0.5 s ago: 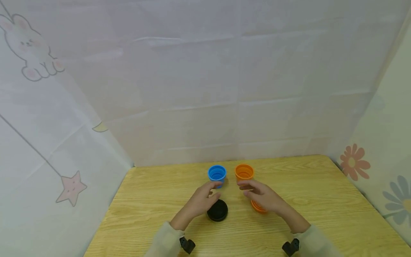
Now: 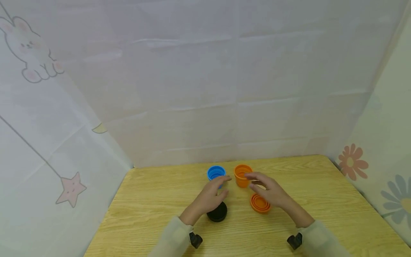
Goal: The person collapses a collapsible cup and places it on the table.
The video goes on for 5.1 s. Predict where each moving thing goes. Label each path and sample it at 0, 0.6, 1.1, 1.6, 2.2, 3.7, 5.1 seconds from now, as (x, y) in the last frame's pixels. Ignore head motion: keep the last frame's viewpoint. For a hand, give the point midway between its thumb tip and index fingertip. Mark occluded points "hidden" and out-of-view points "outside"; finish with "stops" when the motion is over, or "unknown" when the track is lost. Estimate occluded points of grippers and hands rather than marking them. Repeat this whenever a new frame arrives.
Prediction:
orange collapsible cup: (243, 176) (243, 176) (244, 176) (245, 175) (241, 193) (234, 216) (233, 213)
left hand: (225, 184) (234, 180) (237, 179) (236, 178) (233, 185) (223, 208) (223, 209)
right hand: (242, 181) (244, 177) (244, 178) (246, 177) (243, 184) (231, 207) (233, 204)

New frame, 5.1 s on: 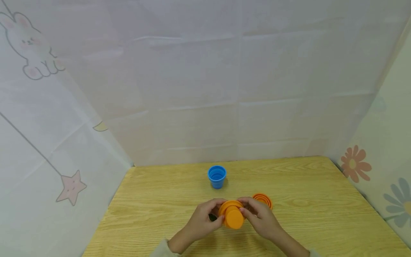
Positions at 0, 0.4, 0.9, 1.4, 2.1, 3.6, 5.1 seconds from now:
orange collapsible cup: (232, 214) (232, 215) (233, 219) (234, 221) (234, 224) (233, 224) (231, 217)
right hand: (233, 205) (233, 206) (233, 209) (232, 210) (231, 215) (231, 216) (228, 213)

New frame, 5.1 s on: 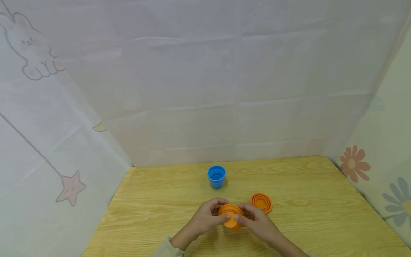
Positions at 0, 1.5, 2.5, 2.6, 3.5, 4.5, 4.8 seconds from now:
orange collapsible cup: (231, 216) (233, 215) (231, 210) (231, 210) (232, 205) (232, 208) (234, 211)
left hand: (226, 211) (225, 209) (224, 204) stops
right hand: (229, 212) (230, 208) (232, 203) stops

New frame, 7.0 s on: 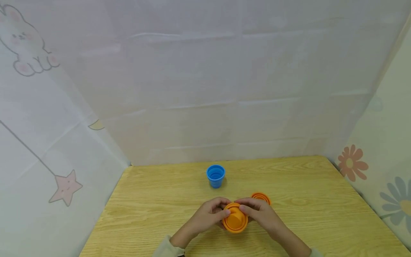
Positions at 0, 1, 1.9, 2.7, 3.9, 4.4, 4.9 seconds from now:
orange collapsible cup: (235, 218) (234, 211) (233, 216) (234, 214) (233, 217) (231, 213) (232, 209)

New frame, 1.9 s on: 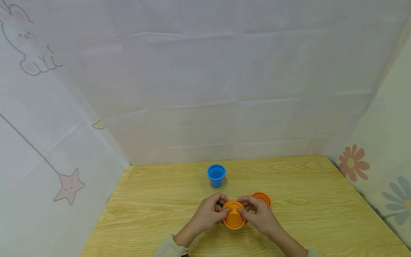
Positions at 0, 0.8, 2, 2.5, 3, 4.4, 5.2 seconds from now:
orange collapsible cup: (234, 215) (234, 213) (233, 216) (231, 212) (232, 209) (238, 209) (238, 207)
right hand: (231, 206) (232, 203) (233, 204) (235, 204) (236, 205) (239, 199) (240, 197)

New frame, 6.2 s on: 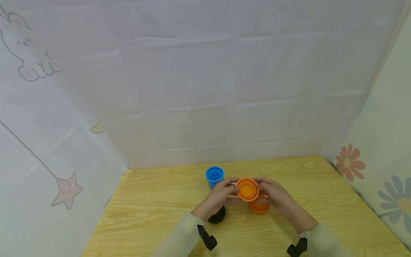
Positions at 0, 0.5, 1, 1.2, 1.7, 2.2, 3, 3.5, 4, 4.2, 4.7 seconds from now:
orange collapsible cup: (247, 189) (252, 182) stops
left hand: (236, 185) (240, 177) (242, 176) (241, 176) (240, 176) (237, 175) (231, 165) (215, 174) (207, 179) stops
right hand: (248, 182) (253, 176) (253, 174) (252, 175) (251, 172) (254, 172) (248, 164) (234, 165) (224, 170) (222, 173) (217, 178)

